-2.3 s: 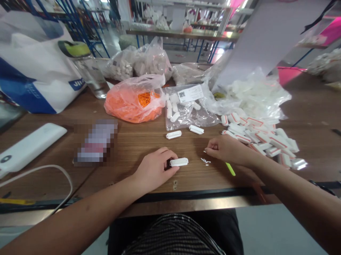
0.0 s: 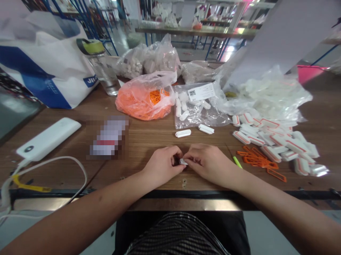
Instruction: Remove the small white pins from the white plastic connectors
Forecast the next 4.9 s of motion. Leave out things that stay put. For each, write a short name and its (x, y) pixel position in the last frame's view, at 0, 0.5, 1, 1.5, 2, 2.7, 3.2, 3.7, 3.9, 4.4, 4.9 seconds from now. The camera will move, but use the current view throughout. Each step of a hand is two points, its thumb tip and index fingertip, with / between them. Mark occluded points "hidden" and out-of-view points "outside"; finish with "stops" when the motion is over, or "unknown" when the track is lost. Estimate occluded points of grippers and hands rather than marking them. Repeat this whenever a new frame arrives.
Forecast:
right hand: (187, 159)/(186, 163) (195, 158)/(192, 159) (215, 157)/(215, 163) (216, 157)/(213, 160) (214, 157)/(214, 163) (187, 158)/(186, 162) (187, 162)/(186, 166) (224, 156)/(226, 162) (222, 161)/(224, 168) (223, 161)/(221, 166) (197, 159)/(198, 164)

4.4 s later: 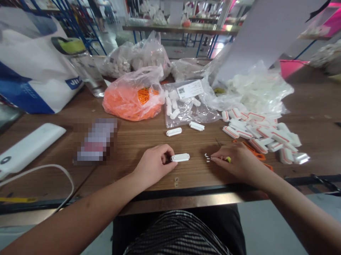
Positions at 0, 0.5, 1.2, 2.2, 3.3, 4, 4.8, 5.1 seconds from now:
right hand: (214, 157)/(213, 162) (188, 157)/(189, 162) (177, 164)/(180, 166) (210, 150)/(210, 153) (193, 153)/(194, 158) (181, 155)/(181, 158) (189, 152)/(189, 155) (212, 147)/(211, 151)

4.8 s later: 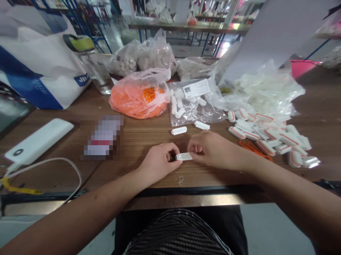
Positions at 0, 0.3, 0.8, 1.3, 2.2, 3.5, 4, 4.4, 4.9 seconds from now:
right hand: (193, 150)/(193, 153) (217, 147)/(216, 150) (218, 148)/(218, 153) (215, 150)/(214, 154) (184, 155)/(185, 158) (222, 153)/(222, 159) (214, 154)/(208, 157) (216, 153)/(216, 157) (189, 155)/(189, 158)

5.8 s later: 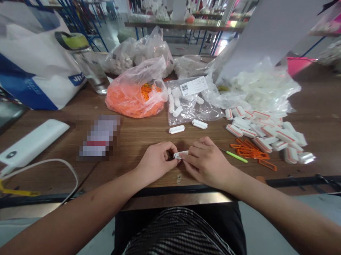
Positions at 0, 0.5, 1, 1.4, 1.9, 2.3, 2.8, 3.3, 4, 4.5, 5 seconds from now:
right hand: (184, 160)/(181, 160) (214, 154)/(212, 157) (216, 156)/(217, 162) (208, 153)/(209, 157) (182, 153)/(184, 156) (184, 157)/(186, 160) (215, 157)/(214, 162) (214, 157)/(214, 163) (216, 154)/(219, 160) stops

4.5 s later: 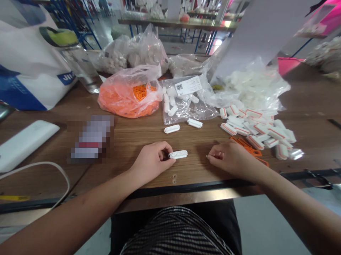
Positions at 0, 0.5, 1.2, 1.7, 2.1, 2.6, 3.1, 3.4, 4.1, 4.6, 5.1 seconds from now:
thin translucent plastic bag of pins: (215, 93) (215, 93) (215, 93) (215, 93) (215, 93) (215, 93) (219, 84) (223, 79) (220, 83) (213, 88) (214, 88)
right hand: (211, 155)/(213, 161) (212, 154)/(212, 160) (180, 151)/(180, 154) (179, 153)/(180, 155) (181, 156)/(178, 158) (216, 94)/(211, 96) (226, 79)/(226, 83) (232, 62)/(234, 68) (229, 65)/(227, 75) (206, 88)/(208, 84) unknown

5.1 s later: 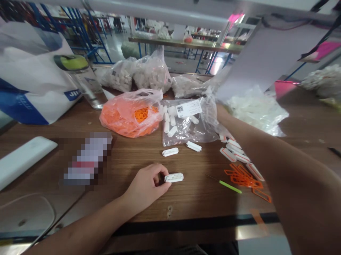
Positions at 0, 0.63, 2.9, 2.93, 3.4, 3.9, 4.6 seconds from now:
handful of small white pins: hidden hidden hidden hidden hidden (205, 171) (210, 179)

